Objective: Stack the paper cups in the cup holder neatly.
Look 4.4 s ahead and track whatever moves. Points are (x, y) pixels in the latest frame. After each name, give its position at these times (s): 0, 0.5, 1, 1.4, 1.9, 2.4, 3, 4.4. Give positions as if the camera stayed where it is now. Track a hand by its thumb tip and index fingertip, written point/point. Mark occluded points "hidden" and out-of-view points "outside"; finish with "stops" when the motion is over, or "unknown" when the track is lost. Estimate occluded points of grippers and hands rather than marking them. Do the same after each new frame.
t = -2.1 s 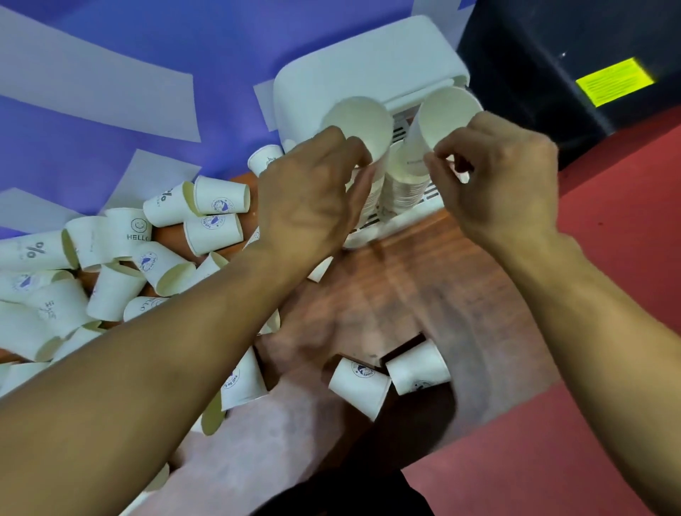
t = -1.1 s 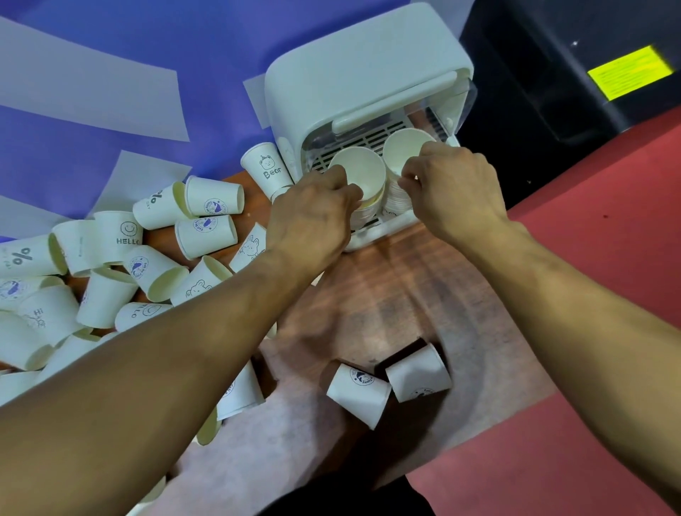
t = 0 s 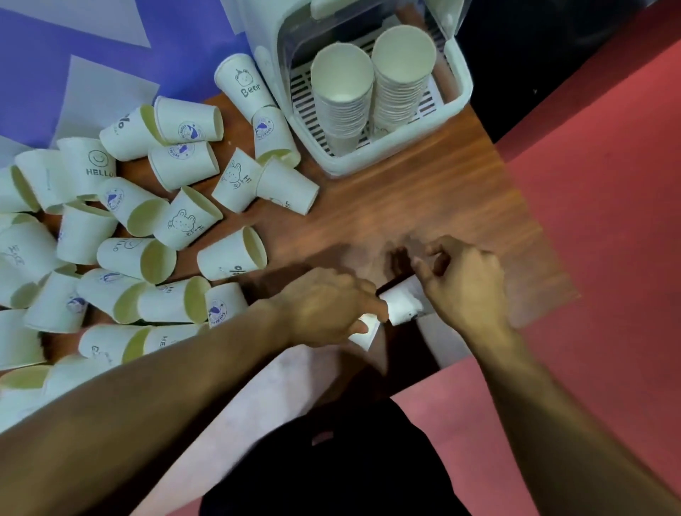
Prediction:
paper cup with blue logo: (365, 331) (362, 328) (363, 252) (346, 35) (337, 22) (342, 69) (337, 69) hidden
paper cup with blue logo: (404, 302) (408, 303) (426, 273) (474, 27) (417, 20) (400, 46) (401, 48) hidden
tall stack of paper cups: (343, 104) (343, 104) (343, 104) (343, 104) (343, 104) (343, 104) (339, 88) (320, 49)
tall stack of paper cups: (399, 88) (399, 88) (399, 88) (399, 88) (399, 88) (399, 88) (399, 73) (374, 36)
left hand: (375, 325)/(395, 312) (358, 326)/(380, 317) (362, 264)/(355, 258) (356, 60)/(343, 74) (355, 48)/(344, 68) (345, 87)/(341, 98) (346, 116)/(302, 84) (341, 52)/(286, 50)
right hand: (414, 258)/(424, 251) (422, 280)/(441, 269) (432, 262)/(441, 276) (473, 55)/(478, 72) (406, 53)/(409, 59) (398, 55)/(405, 70) (390, 94)/(433, 42) (345, 51)/(383, 16)

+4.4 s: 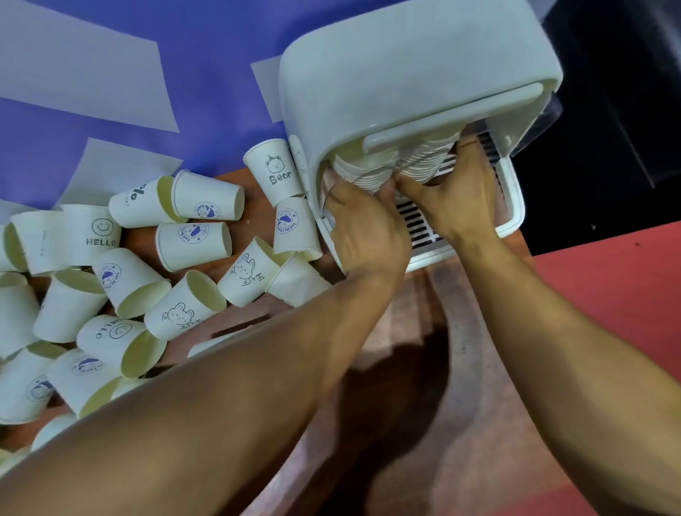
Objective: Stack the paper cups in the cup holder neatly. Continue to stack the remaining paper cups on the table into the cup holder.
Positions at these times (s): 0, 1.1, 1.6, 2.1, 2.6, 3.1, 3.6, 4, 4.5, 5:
tall stack of paper cups: (426, 157) (411, 161) stops
paper cup with Hi cartoon: (250, 272) (250, 272) (252, 276) (255, 280) (266, 266) (386, 218) (366, 235) (368, 240) (372, 246) (372, 246)
white paper cup with doodle: (298, 282) (298, 282) (277, 277) (295, 298) (323, 285) (466, 207) (420, 220) (424, 223) (418, 233) (418, 233)
left hand: (387, 175)/(326, 160) (365, 241)/(353, 236) (250, 281)/(252, 247) (239, 276)/(235, 256) (262, 296)/(263, 288) (405, 249)/(398, 244) (378, 256)/(372, 255) (396, 270)/(376, 247) (242, 398)/(223, 387) (195, 463)/(217, 474)
right hand: (391, 170)/(437, 135) (373, 238)/(395, 217) (276, 298)/(269, 252) (287, 299)/(295, 290) (321, 290)/(338, 291) (463, 234)/(463, 233) (427, 246)/(426, 246) (415, 254)/(422, 244) (262, 368)/(268, 355) (229, 382)/(242, 382)

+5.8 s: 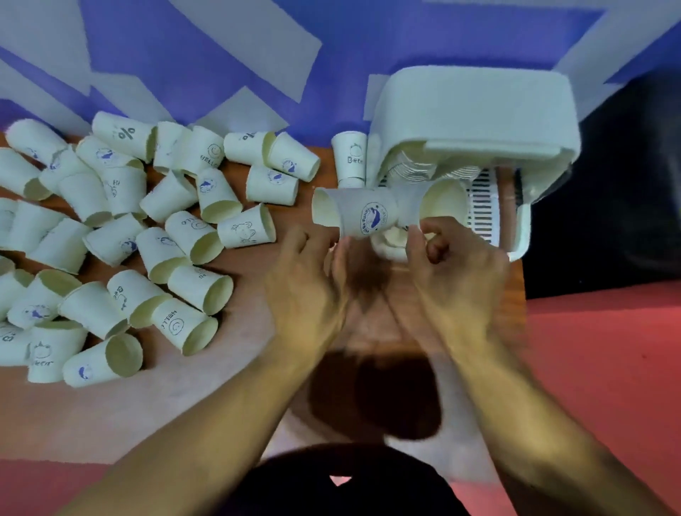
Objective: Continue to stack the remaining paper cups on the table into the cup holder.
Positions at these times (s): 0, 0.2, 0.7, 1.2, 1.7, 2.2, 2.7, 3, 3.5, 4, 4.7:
paper cup with blue logo: (356, 211) (395, 197) (390, 211) (394, 224) (396, 223) (404, 219) (404, 219) (404, 219) (404, 219) (404, 219) hidden
paper cup with percent sign: (431, 204) (484, 209) (461, 222) (440, 227) (441, 224) (442, 226) (442, 226) (442, 226) (442, 226) hidden hidden
paper cup with bunny drawing: (246, 228) (246, 228) (246, 228) (246, 228) (246, 228) (246, 228) (254, 211) (272, 207) (308, 197) (395, 183) (403, 216)
paper cup with blue logo: (344, 203) (344, 203) (344, 203) (344, 203) (344, 203) (344, 203) (344, 200) (340, 201) (351, 192) (460, 209) (449, 222)
left hand: (339, 237)/(337, 238) (386, 219)/(385, 217) (387, 236)/(398, 228) (401, 245)/(400, 243) (405, 249)/(402, 238) (298, 225)/(292, 221) (259, 221)/(262, 223) (252, 209)/(254, 217) (298, 194)/(289, 198) (401, 209)/(393, 211) (409, 227)/(406, 231)
right hand: (416, 226)/(418, 228) (479, 228)/(479, 229) (457, 235)/(455, 241) (429, 238)/(431, 242) (426, 236)/(433, 231) (328, 230)/(328, 239) (326, 207)/(323, 221) (333, 212)/(332, 218) (357, 205)/(359, 223) (462, 224)/(464, 227) (435, 239)/(440, 244)

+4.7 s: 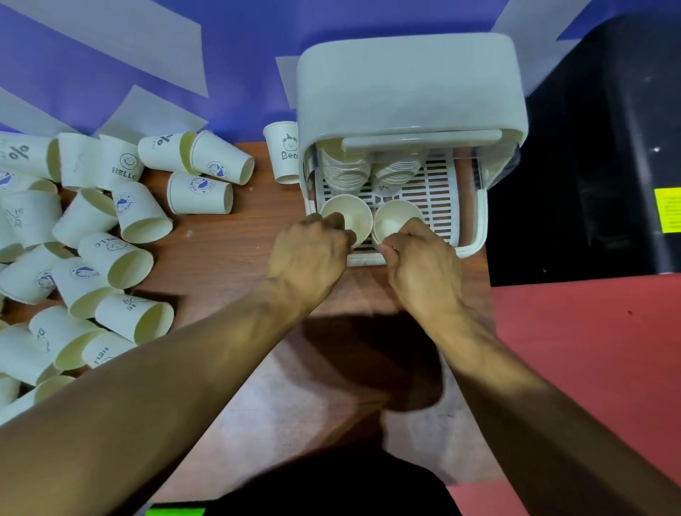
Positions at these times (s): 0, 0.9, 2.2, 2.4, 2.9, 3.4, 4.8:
paper cup with bunny drawing: (347, 218) (343, 225) hidden hidden hidden (338, 257) hidden
paper cup with blue logo: (397, 221) (386, 223) hidden hidden (378, 245) (378, 245) hidden
paper cup with blue logo: (200, 194) (200, 194) (204, 197) (204, 200) (180, 189) (317, 209) (344, 217)
paper cup with blue logo: (221, 159) (221, 159) (209, 166) (198, 146) (227, 161) (391, 201) (394, 219)
left hand: (348, 234)/(349, 237) (332, 258)/(338, 228) (181, 207)/(170, 204) (180, 205)/(171, 200) (187, 204)/(194, 200) (326, 240)/(327, 233) (352, 242)/(355, 226)
right hand: (381, 243)/(390, 247) (354, 247)/(356, 232) (213, 166)/(204, 147) (206, 162)/(204, 145) (206, 200)/(233, 206) (383, 231)/(388, 238) (382, 238)/(386, 230)

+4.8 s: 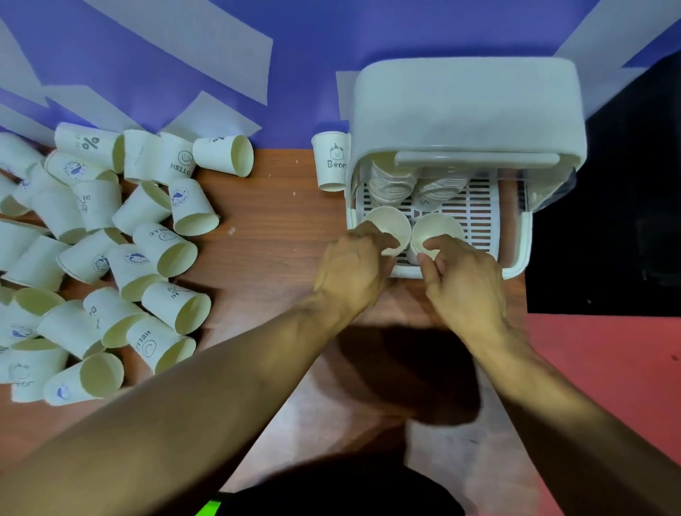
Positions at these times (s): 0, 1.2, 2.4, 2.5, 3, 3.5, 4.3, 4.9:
paper cup with blue logo: (191, 206) (184, 193) (274, 223) (289, 231) (343, 243) (375, 234) (391, 213) (384, 230)
paper cup with percent sign: (222, 154) (222, 154) (282, 174) (298, 178) (442, 234) (481, 247) (448, 230) (441, 231)
left hand: (393, 254)/(396, 239) (201, 217)/(198, 202) (222, 234)/(241, 230) (238, 252)/(258, 234) (332, 274)/(320, 275) (372, 246)/(379, 232) (402, 244)/(401, 238) (392, 256)/(388, 255)
right hand: (424, 253)/(428, 246) (228, 174)/(237, 174) (291, 195)/(296, 194) (305, 205)/(310, 204) (462, 243)/(467, 242) (491, 258)/(494, 256) (429, 270)/(433, 272) (430, 264)/(426, 259)

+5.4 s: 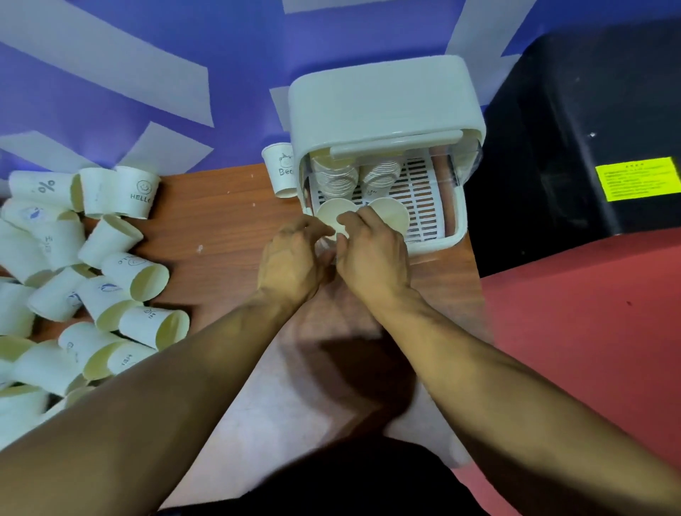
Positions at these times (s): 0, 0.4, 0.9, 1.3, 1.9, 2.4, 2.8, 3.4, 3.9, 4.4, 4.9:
paper cup with HELLO smiley: (130, 357) (130, 357) (130, 357) (84, 383) (107, 397) (217, 356) (268, 307) (337, 225) (347, 207) (349, 213) (345, 220)
paper cup with Hi print: (154, 327) (154, 327) (154, 327) (149, 323) (179, 312) (277, 280) (369, 251) (420, 206) (393, 203) (392, 213) (390, 215)
left hand: (334, 246)/(332, 233) (232, 286)/(229, 273) (134, 368)/(127, 354) (136, 388)/(132, 371) (126, 387)/(134, 385) (212, 355)/(222, 338) (265, 317)/(271, 313) (336, 247)/(339, 241) (350, 227)/(346, 230) (354, 231)/(346, 243) (357, 237)/(351, 239)
right hand: (343, 238)/(344, 224) (228, 271)/(227, 258) (142, 326)/(146, 321) (140, 340)/(159, 349) (172, 324)/(178, 330) (279, 303)/(284, 305) (357, 293)/(361, 289) (417, 241)/(418, 239) (397, 232)/(393, 224) (385, 235)/(388, 233) (378, 237)/(379, 236)

